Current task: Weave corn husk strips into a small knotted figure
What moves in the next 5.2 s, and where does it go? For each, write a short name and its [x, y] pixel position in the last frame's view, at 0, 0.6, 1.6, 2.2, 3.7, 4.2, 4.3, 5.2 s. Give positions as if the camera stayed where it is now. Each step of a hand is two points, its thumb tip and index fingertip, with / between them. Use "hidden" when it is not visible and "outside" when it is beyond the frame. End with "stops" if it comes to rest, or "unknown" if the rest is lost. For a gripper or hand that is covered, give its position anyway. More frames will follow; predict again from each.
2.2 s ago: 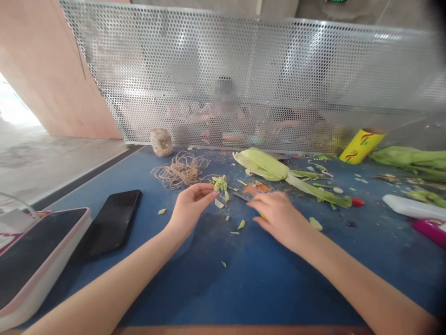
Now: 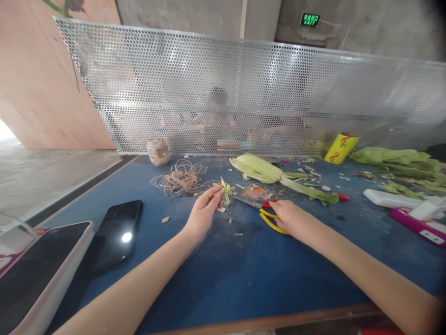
scissors with red and yellow handles: [266, 211] [265, 199] [254, 208] [267, 210] hidden [262, 214] stops
small knotted corn husk figure: [226, 190] [223, 190] [226, 194] [221, 188] [235, 199] stops
left hand: [222, 194]/[224, 187] [222, 192]/[223, 187] [229, 198]/[227, 193] [217, 189]/[220, 188] [231, 200]/[237, 200] stops
right hand: [281, 216]/[269, 206] [260, 203]/[271, 187] [249, 216]/[260, 202] [263, 208]/[264, 210] unknown

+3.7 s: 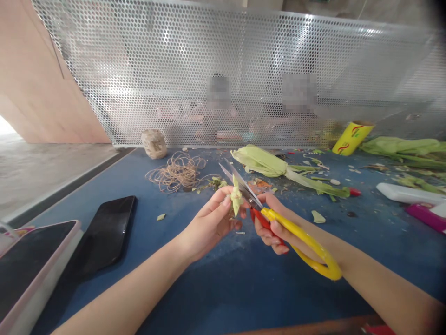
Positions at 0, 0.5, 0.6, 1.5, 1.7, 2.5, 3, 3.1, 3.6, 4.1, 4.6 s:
scissors with red and yellow handles: hidden [269, 217] [269, 217] [272, 216] [270, 215] [271, 207] [286, 215] stops
small knotted corn husk figure: [236, 197] [235, 197] [232, 198] [232, 198] [231, 198] [226, 184] [237, 195] [239, 196] [240, 198] [272, 178] [263, 181]
left hand: [232, 198]/[238, 198] [232, 199]/[237, 196] [232, 198]/[236, 197] [231, 200]/[238, 199] [232, 198]/[238, 198] [225, 194]/[223, 180] [239, 204]/[231, 192] [240, 206]/[232, 193] [245, 214]/[242, 206] [222, 208]/[211, 177] [236, 216]/[243, 193]

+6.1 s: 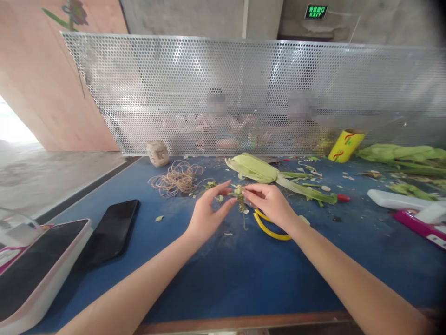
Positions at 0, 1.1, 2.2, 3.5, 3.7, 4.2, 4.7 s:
small knotted corn husk figure: [239, 193] [237, 196] [237, 198] [236, 203] [238, 201] [234, 201] [233, 207]
left hand: [235, 201]/[234, 189] [230, 201]/[234, 199] [233, 204]/[234, 206] [236, 213]/[236, 192] [236, 215]/[231, 187] [235, 209]/[228, 212] [235, 213]/[227, 218]
right hand: [243, 194]/[238, 194] [237, 201]/[234, 194] [236, 201]/[233, 197] [239, 207]/[235, 192] [241, 202]/[239, 193] [239, 206]/[240, 197] [240, 209]/[227, 204]

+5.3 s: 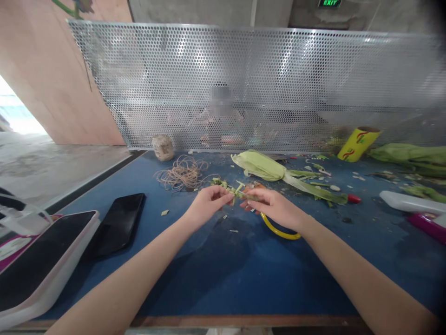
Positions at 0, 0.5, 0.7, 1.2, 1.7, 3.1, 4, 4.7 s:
small knotted corn husk figure: [236, 193] [231, 186] [228, 184] [236, 196] [230, 197] [239, 197] [230, 194] [218, 184]
left hand: [235, 195]/[230, 203] [228, 188]/[226, 195] [225, 184]/[222, 191] [235, 199]/[232, 204] [227, 185]/[231, 186] [239, 205]/[236, 202] [228, 188]/[229, 194] [210, 174]/[213, 174]
right hand: [249, 202]/[242, 197] [253, 197]/[249, 208] [257, 201]/[250, 203] [249, 204]/[242, 202] [244, 207]/[241, 208] [243, 202]/[242, 207] [248, 202]/[245, 209] [248, 199]/[243, 199]

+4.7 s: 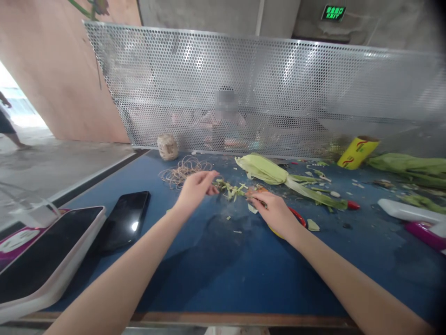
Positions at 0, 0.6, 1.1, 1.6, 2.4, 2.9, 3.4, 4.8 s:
tangle of brown twine: [185, 172] [185, 172] [185, 172] [185, 172] [183, 166] [192, 157] [209, 161] [197, 171]
left hand: [217, 174]/[219, 175] [206, 166]/[230, 175] [225, 171]/[255, 182] unknown
right hand: [253, 201]/[247, 200] [203, 198]/[204, 168] [242, 216]/[231, 183] [238, 189]/[236, 179] [189, 160]/[191, 158] [196, 141]/[193, 143] unknown

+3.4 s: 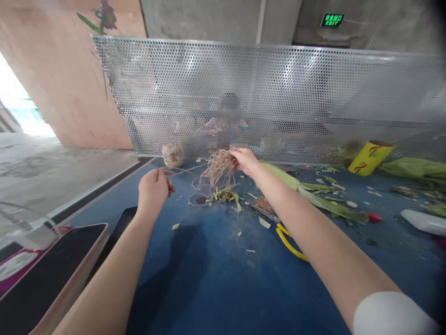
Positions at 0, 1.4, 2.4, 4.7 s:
tangle of brown twine: [218, 171] [205, 182] [205, 185] [209, 169]
left hand: [165, 172]/[172, 176] [176, 179]/[178, 190] [174, 174]/[172, 169] unknown

